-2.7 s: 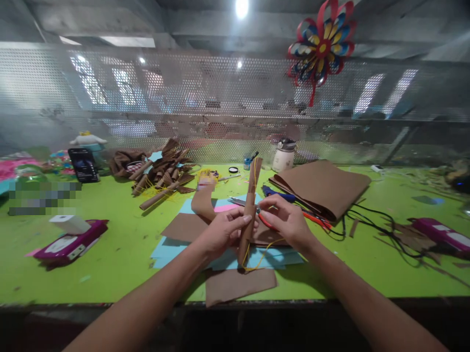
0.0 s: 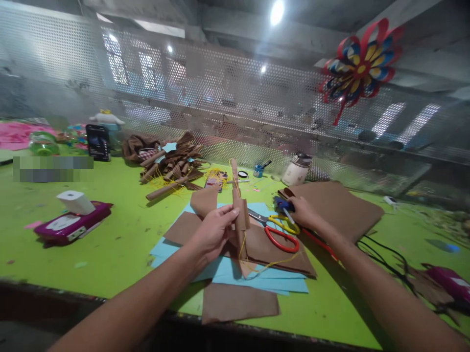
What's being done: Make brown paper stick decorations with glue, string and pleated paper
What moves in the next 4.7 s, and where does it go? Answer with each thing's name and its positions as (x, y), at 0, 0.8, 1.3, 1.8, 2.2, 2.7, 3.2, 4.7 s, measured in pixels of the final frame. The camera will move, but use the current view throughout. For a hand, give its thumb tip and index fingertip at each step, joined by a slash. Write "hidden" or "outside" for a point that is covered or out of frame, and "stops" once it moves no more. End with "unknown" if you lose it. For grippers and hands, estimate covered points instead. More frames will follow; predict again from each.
blue hot glue gun: (284, 205) (287, 211) (290, 211) (290, 212) (290, 214) (290, 214) (291, 207) (293, 208)
left hand: (243, 212)/(246, 210) (248, 217)/(252, 215) (247, 216)/(253, 216) (248, 216)/(254, 215) stops
right hand: (289, 212)/(287, 203) (294, 229)/(286, 228) (295, 229)/(288, 236) (295, 229)/(289, 235) (295, 232)/(290, 239) (296, 234)/(291, 238) (295, 225)/(289, 231) (295, 227)/(288, 233)

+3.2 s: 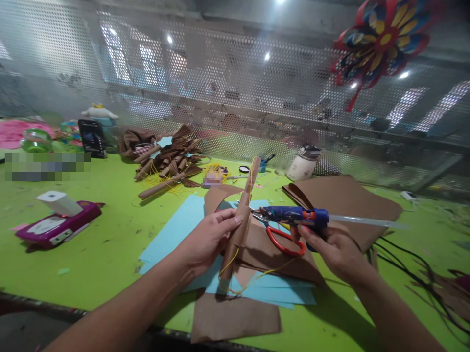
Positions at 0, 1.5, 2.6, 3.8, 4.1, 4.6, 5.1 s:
blue hot glue gun: (297, 217) (296, 220) (302, 215) (300, 217) (302, 217) (296, 219) (293, 228)
right hand: (300, 231)/(294, 236) (300, 234)/(292, 239) (304, 231)/(295, 231) (301, 233)/(294, 230) (301, 232)/(293, 231) (298, 236)/(287, 231) (296, 246)/(287, 242)

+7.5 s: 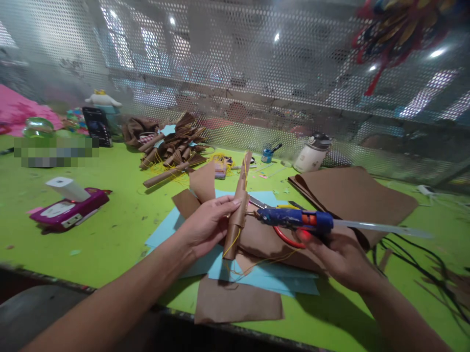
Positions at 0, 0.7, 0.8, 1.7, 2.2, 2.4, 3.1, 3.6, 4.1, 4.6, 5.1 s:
pleated brown paper bundle with yellow string: (239, 207) (238, 208) (237, 208) (235, 206) (236, 200) (235, 201) (227, 195) (230, 197) (231, 193) (246, 208) (243, 207)
blue hot glue gun: (298, 219) (296, 228) (296, 230) (302, 208) (291, 212) (287, 215) (294, 220) stops
left hand: (242, 207)/(246, 202) (243, 206)/(247, 204) (243, 206)/(247, 202) (241, 204)/(240, 199) (243, 205)/(242, 200) (242, 204)/(243, 199) (236, 200)/(236, 194) (240, 202)/(238, 193) (240, 202)/(242, 189) (253, 218)/(258, 196) (250, 214)/(254, 194)
right hand: (300, 236)/(296, 240) (299, 247)/(290, 246) (301, 247)/(290, 245) (305, 224)/(299, 221) (300, 223)/(292, 208) (300, 220)/(293, 207) (237, 224)/(242, 217) (242, 227)/(244, 227) (244, 229)/(243, 231) (261, 210)/(249, 205) (281, 203)/(271, 214)

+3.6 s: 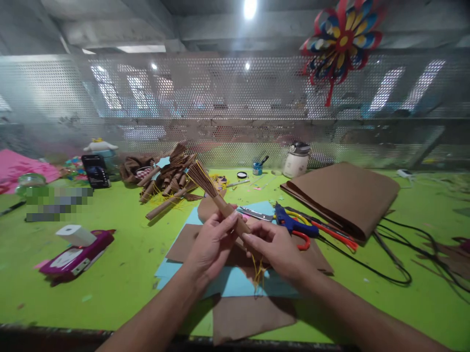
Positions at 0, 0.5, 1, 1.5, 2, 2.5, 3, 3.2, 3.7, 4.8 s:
pleated brown paper bundle with yellow string: (229, 213) (230, 210) (244, 221) (242, 220) (231, 215) (228, 210) (231, 215) (229, 216) (234, 222) (255, 201)
left hand: (238, 216)/(236, 208) (239, 216)/(239, 204) (251, 228)/(253, 208) (249, 225)/(250, 207) (239, 212)/(236, 201) (240, 214)/(233, 201) (239, 215)/(241, 209) (238, 216)/(239, 210) (235, 215)/(239, 211) (225, 205)/(228, 204)
right hand: (243, 238)/(247, 238) (246, 239)/(246, 242) (257, 219)/(246, 218) (271, 211)/(266, 222) (247, 238)/(243, 233) (242, 240)/(242, 238) (243, 237)/(247, 238) (242, 238)/(246, 239) (243, 243)/(246, 241) (266, 226)/(265, 229)

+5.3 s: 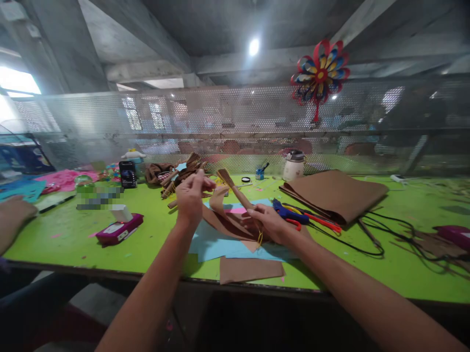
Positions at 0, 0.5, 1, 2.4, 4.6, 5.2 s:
pleated brown paper bundle with yellow string: (241, 198) (258, 192) (266, 190) (234, 201) (235, 216) (241, 192)
long brown paper strip: (226, 217) (233, 227) (240, 223) (234, 226) stops
left hand: (206, 176)/(211, 186) (219, 243)/(221, 232) (228, 238)/(226, 238) (237, 205)/(240, 209) (235, 205)/(238, 207) (243, 192)/(244, 193)
right hand: (247, 211)/(249, 213) (260, 202)/(261, 205) (271, 198)/(271, 200) (245, 212)/(247, 217) (212, 188)/(213, 191) (258, 191)/(257, 199)

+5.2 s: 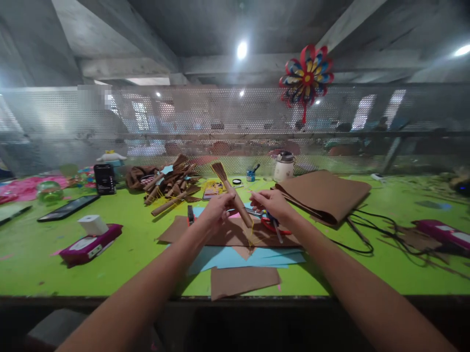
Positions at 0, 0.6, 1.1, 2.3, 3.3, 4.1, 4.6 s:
pleated brown paper bundle with yellow string: (233, 196) (227, 195) (231, 195) (211, 201) (220, 210) (216, 218) (216, 218)
light blue paper sheet: (224, 257) (224, 257) (224, 257) (224, 257) (224, 257) (241, 249) (244, 245)
left hand: (235, 195)/(236, 197) (233, 197)/(236, 199) (231, 197)/(238, 199) (214, 195)/(219, 197) (223, 215)/(217, 211) (250, 224)/(250, 215) (253, 233)/(254, 235)
right hand: (251, 194)/(250, 202) (239, 204)/(240, 208) (238, 207)/(241, 212) (249, 281)/(234, 282) (288, 260)/(289, 253) (294, 234)/(294, 238) (286, 261)/(281, 254)

